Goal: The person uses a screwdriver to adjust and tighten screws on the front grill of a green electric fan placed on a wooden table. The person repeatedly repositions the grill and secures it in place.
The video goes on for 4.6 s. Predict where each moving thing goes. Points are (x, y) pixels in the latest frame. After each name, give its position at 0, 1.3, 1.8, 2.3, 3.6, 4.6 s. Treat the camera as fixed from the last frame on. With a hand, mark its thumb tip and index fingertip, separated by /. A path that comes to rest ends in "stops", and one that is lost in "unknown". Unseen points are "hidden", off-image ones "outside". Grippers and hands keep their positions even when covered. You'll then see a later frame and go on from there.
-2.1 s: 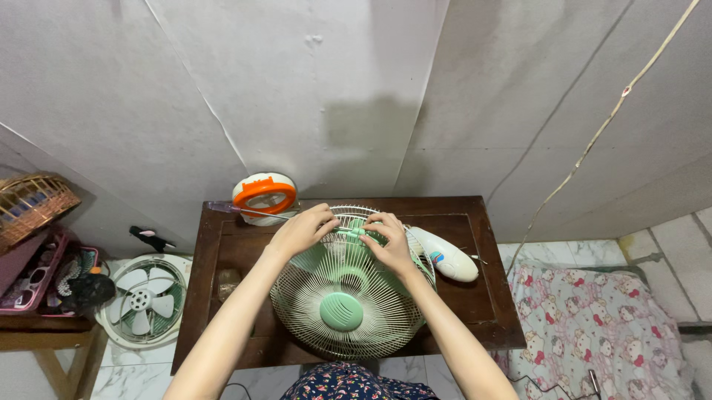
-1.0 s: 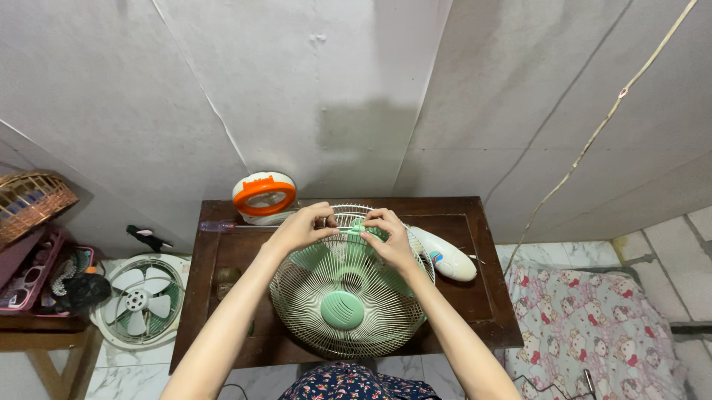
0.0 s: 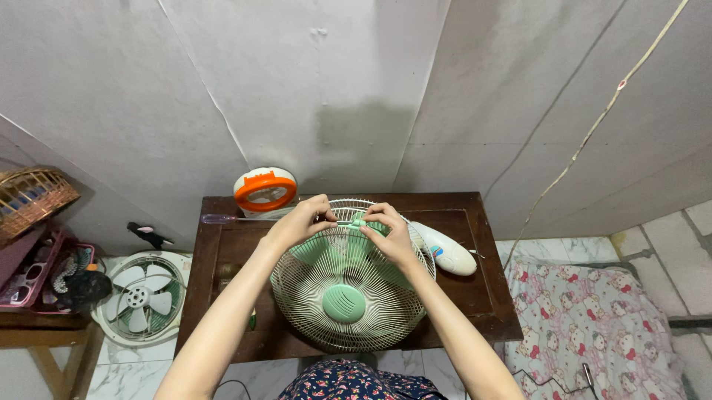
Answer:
long screwdriver with purple handle: (273, 221) (279, 214) (272, 206) (272, 220) (284, 221) (277, 222)
left hand: (336, 228)/(333, 221) (338, 224)/(337, 213) (337, 222)/(332, 215) (337, 226)/(334, 219) (269, 222)/(265, 221) (259, 220)/(253, 227)

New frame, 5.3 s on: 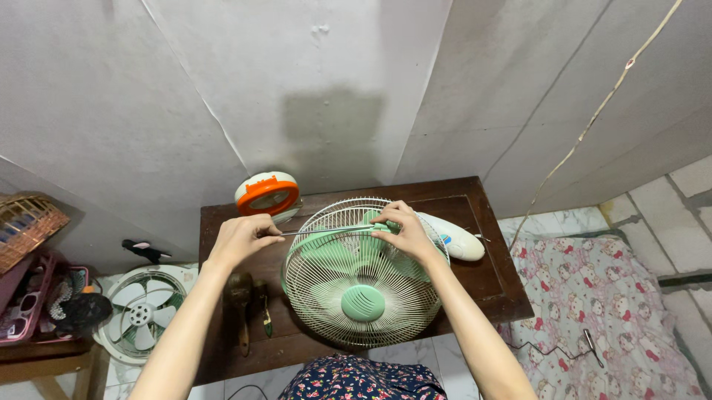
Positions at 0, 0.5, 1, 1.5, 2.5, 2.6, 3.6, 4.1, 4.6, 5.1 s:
left hand: (280, 240)/(273, 233) (290, 236)/(276, 240) (286, 228)/(280, 239) (288, 234)/(287, 230) (295, 228)/(283, 221) (294, 225)/(287, 226) (298, 230)/(287, 224) (304, 226)/(301, 226) (305, 232)/(305, 227) (309, 231)/(298, 224)

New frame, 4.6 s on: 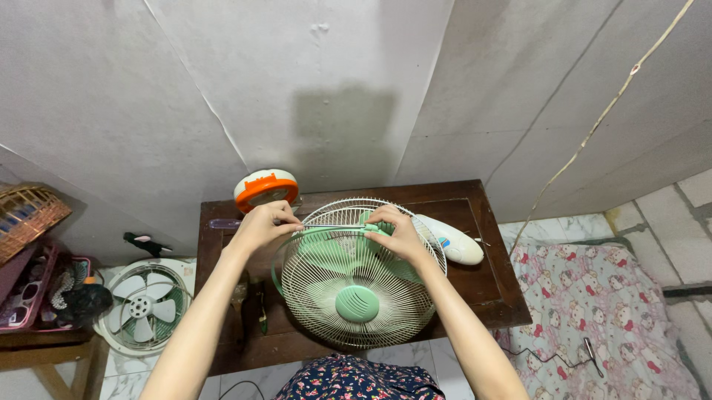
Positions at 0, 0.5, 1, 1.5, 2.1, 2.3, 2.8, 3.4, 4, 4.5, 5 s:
left hand: (300, 229)/(300, 225) (303, 228)/(293, 221) (310, 226)/(306, 227) (309, 226)/(305, 225) (311, 232)/(301, 225) (315, 232)/(301, 223) (318, 226)/(312, 230) (316, 223)/(313, 229) stops

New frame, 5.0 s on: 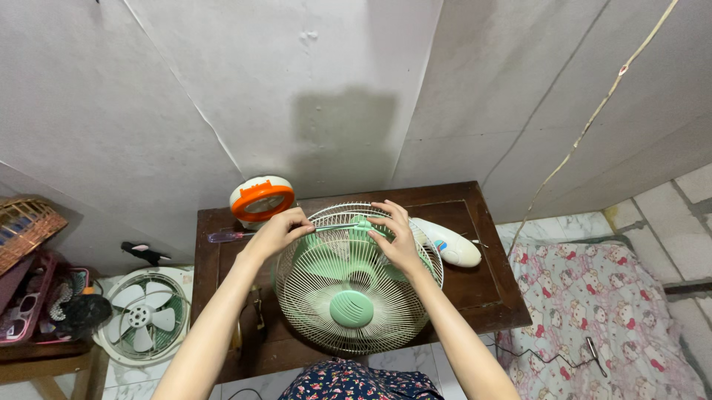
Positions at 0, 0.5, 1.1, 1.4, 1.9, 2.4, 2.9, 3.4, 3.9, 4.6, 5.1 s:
long screwdriver with purple handle: (283, 231) (280, 231) (284, 229) (285, 228) (281, 236) (280, 232) (279, 233) (279, 232) (275, 227) (278, 235) (254, 243)
left hand: (313, 231)/(309, 230) (312, 234)/(308, 230) (317, 234)/(306, 226) (319, 228)/(313, 227) (320, 236)/(315, 231) (321, 234)/(315, 230) (326, 235)/(317, 228) (328, 232)/(323, 235) (328, 233)/(325, 230) (326, 235)/(324, 228) (300, 230)/(298, 227)

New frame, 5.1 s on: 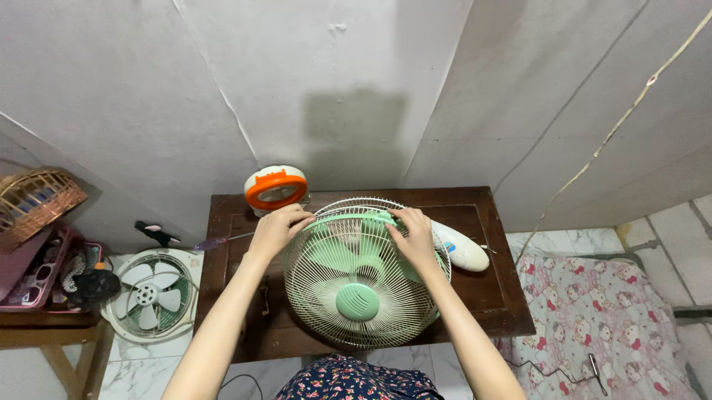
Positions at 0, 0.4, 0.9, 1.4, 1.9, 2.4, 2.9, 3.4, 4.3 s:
long screwdriver with purple handle: (267, 231) (246, 251) (228, 284) (212, 273) (192, 273) (189, 263) (188, 261) (207, 271) (213, 292)
green electric fan with white wire grill: (367, 273) (369, 273) (381, 269) (393, 260) (393, 260) (393, 260) (393, 260) (393, 260) (359, 267)
left hand: (313, 222)/(311, 218) (291, 226)/(290, 223) (268, 257)/(271, 251) (194, 298)/(194, 291) (177, 301)/(180, 297) (185, 290)/(187, 288) (191, 287)/(189, 279) (219, 280)/(218, 270) (297, 274)/(264, 247)
right hand: (386, 226)/(390, 212) (374, 223)/(378, 206) (294, 242)/(288, 235) (253, 242)/(252, 241) (244, 253)/(231, 233) (229, 278)/(224, 257) (221, 279)/(221, 251) (250, 269)/(247, 242) (391, 264)/(428, 239)

